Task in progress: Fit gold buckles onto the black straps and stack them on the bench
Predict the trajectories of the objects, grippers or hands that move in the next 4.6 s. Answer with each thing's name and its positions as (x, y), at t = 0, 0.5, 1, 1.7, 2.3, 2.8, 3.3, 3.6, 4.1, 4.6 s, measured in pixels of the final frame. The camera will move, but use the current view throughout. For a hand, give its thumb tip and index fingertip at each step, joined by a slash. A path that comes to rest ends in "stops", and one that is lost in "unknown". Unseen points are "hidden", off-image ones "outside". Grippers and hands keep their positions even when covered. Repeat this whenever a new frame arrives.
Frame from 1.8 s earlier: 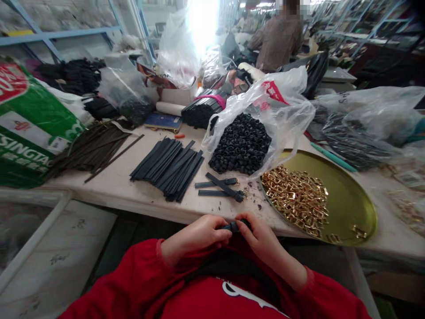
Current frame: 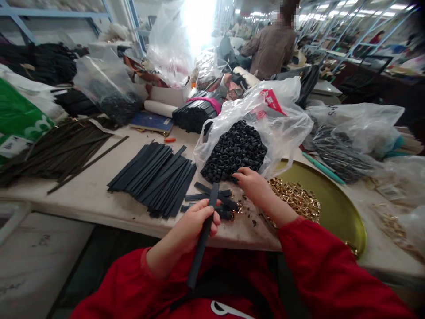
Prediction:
black strap: (204, 235) (221, 205) (233, 239) (231, 219) (231, 238) (237, 242) (235, 244) (232, 242) (228, 219) (223, 214)
gold buckle: hidden hidden hidden (273, 200) (244, 225) (234, 250) (230, 242) (230, 237) hidden hidden
small black keeper loop: (234, 176) (236, 197) (233, 237) hidden hidden hidden hidden hidden hidden hidden
left hand: (214, 207)/(219, 204) (222, 209)/(225, 218) (232, 244)/(232, 253) (229, 224)/(226, 233) (235, 239)/(239, 244) (235, 251)/(233, 257) (231, 247)/(230, 256) (230, 246)/(228, 252) (230, 222)/(231, 222) (223, 215)/(222, 216)
right hand: (240, 182)/(233, 179) (238, 194)/(238, 196) (234, 244)/(231, 233) (274, 200)/(276, 202) (248, 228)/(243, 225) (245, 242)/(242, 253) (236, 245)/(239, 247) (236, 243)/(237, 246) (245, 191)/(243, 198) (245, 181)/(246, 182)

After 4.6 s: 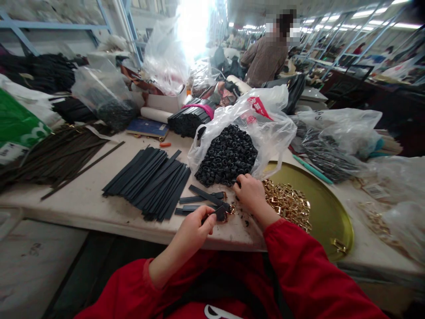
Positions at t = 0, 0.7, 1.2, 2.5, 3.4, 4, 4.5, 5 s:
black strap: (215, 214) (213, 241) (219, 253) (222, 262) (227, 274) (225, 277) (225, 287) (228, 297)
gold buckle: hidden hidden (219, 243) (237, 242) hidden hidden hidden hidden
small black keeper loop: (237, 183) (226, 224) (224, 239) (226, 254) hidden hidden hidden hidden
left hand: (214, 215)/(214, 217) (218, 233)/(216, 239) (218, 244)/(223, 231) (227, 258)/(225, 253) (229, 271)/(227, 264) (223, 272)/(227, 267) (225, 283)/(225, 277) (223, 285)/(227, 280)
right hand: (238, 183)/(239, 184) (229, 219)/(226, 222) (227, 238)/(228, 239) (228, 243)/(234, 245) (226, 262)/(230, 263) (229, 269)/(230, 273) (230, 276)/(232, 280) (230, 282)/(231, 288)

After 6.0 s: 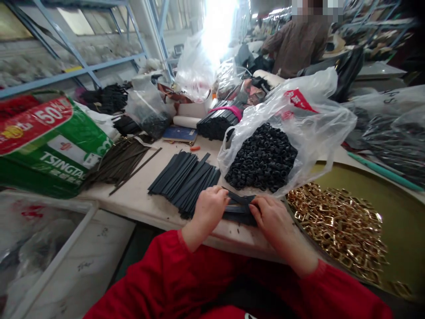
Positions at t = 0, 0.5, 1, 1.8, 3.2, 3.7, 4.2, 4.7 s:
black strap: hidden hidden (235, 235) (257, 220) (262, 230) (261, 234) (254, 235) (261, 243)
gold buckle: hidden hidden hidden hidden hidden (305, 212) (269, 247) (269, 237)
small black keeper loop: hidden hidden (257, 183) (276, 208) hidden hidden hidden hidden
left hand: (228, 199)/(227, 195) (194, 182)/(192, 180) (243, 220)/(249, 223) (252, 231)/(255, 241) (260, 234)/(260, 242) (267, 240)/(267, 245) (265, 244)/(261, 247) (259, 245)/(260, 257)
right hand: (253, 206)/(253, 206) (256, 208)/(257, 199) (259, 187)/(259, 185) (278, 208)/(278, 210) (318, 216)/(318, 219) (313, 216)/(308, 217) (267, 265)/(267, 259) (275, 240)/(273, 234)

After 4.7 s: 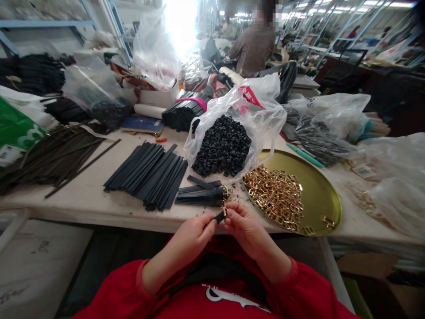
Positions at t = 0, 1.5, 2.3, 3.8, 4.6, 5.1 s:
black strap: (218, 218) (213, 208) (202, 193) (209, 220) (218, 236) (223, 250)
gold buckle: (224, 212) hidden hidden (219, 219) hidden hidden
small black keeper loop: hidden hidden (225, 177) (220, 225) (223, 237) hidden
left hand: (216, 220)/(218, 230) (215, 211)/(217, 209) (205, 196)/(207, 196) (218, 223)/(209, 222) (223, 239)/(221, 235) (222, 249)/(223, 243)
right hand: (227, 213)/(228, 210) (231, 186)/(226, 196) (220, 183)/(225, 183) (220, 222)/(220, 224) (223, 230)/(229, 229) (227, 247)/(227, 245)

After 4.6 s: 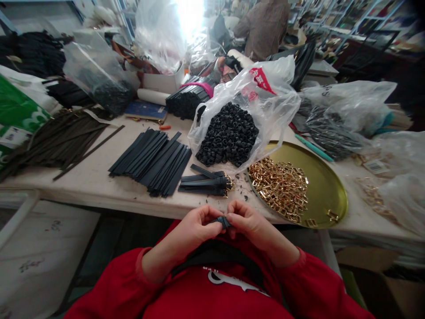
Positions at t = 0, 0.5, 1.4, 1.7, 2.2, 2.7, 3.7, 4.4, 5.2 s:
black strap: (221, 222) (226, 236) (220, 225) (217, 210) (197, 196) (195, 199) stops
black strap: hidden hidden hidden hidden hidden hidden (194, 195) (221, 201) (223, 195)
gold buckle: hidden hidden (234, 220) (230, 210) (226, 199) stops
small black keeper loop: hidden hidden hidden hidden hidden hidden (226, 160) (220, 202) hidden
left hand: (225, 225)/(223, 221) (224, 235)/(224, 230) (218, 232)/(220, 236) (218, 219)/(217, 225) (174, 170)/(173, 168) (162, 163)/(159, 161) (204, 186)/(205, 185) (218, 207)/(217, 217) (221, 198)/(219, 209)
right hand: (226, 217)/(231, 217) (229, 233)/(228, 231) (227, 227)/(226, 225) (222, 216)/(222, 217) (217, 204)/(226, 193) (224, 206)/(230, 196) (226, 164)/(227, 164) (222, 204)/(220, 200) (255, 182)/(258, 182)

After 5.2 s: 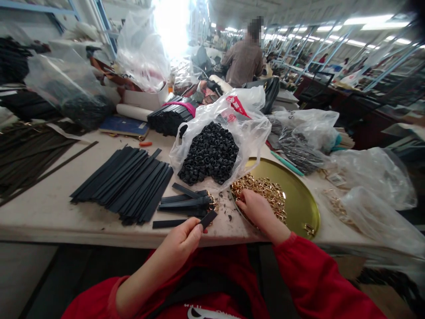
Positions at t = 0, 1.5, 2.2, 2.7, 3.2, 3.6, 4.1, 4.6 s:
black strap: (205, 222) (203, 237) (206, 240) (209, 240) (210, 246) (196, 217) (188, 199) (196, 216)
gold buckle: hidden (219, 231) (207, 235) (205, 246) (203, 251) (203, 243) (203, 233) (204, 224)
small black keeper loop: hidden hidden hidden hidden hidden hidden (208, 179) (203, 209)
left hand: (203, 226)/(201, 238) (201, 244)/(204, 255) (203, 248)/(207, 252) (206, 248)/(206, 257) (210, 256)/(200, 265) (201, 223)/(201, 224) (193, 198)/(193, 204) (200, 219)/(203, 212)
right hand: (239, 201)/(241, 201) (218, 236)/(218, 227) (206, 242)/(206, 234) (212, 240)/(211, 249) (207, 248)/(213, 251) (218, 190)/(215, 199) (207, 179)/(209, 184) (203, 211)/(203, 210)

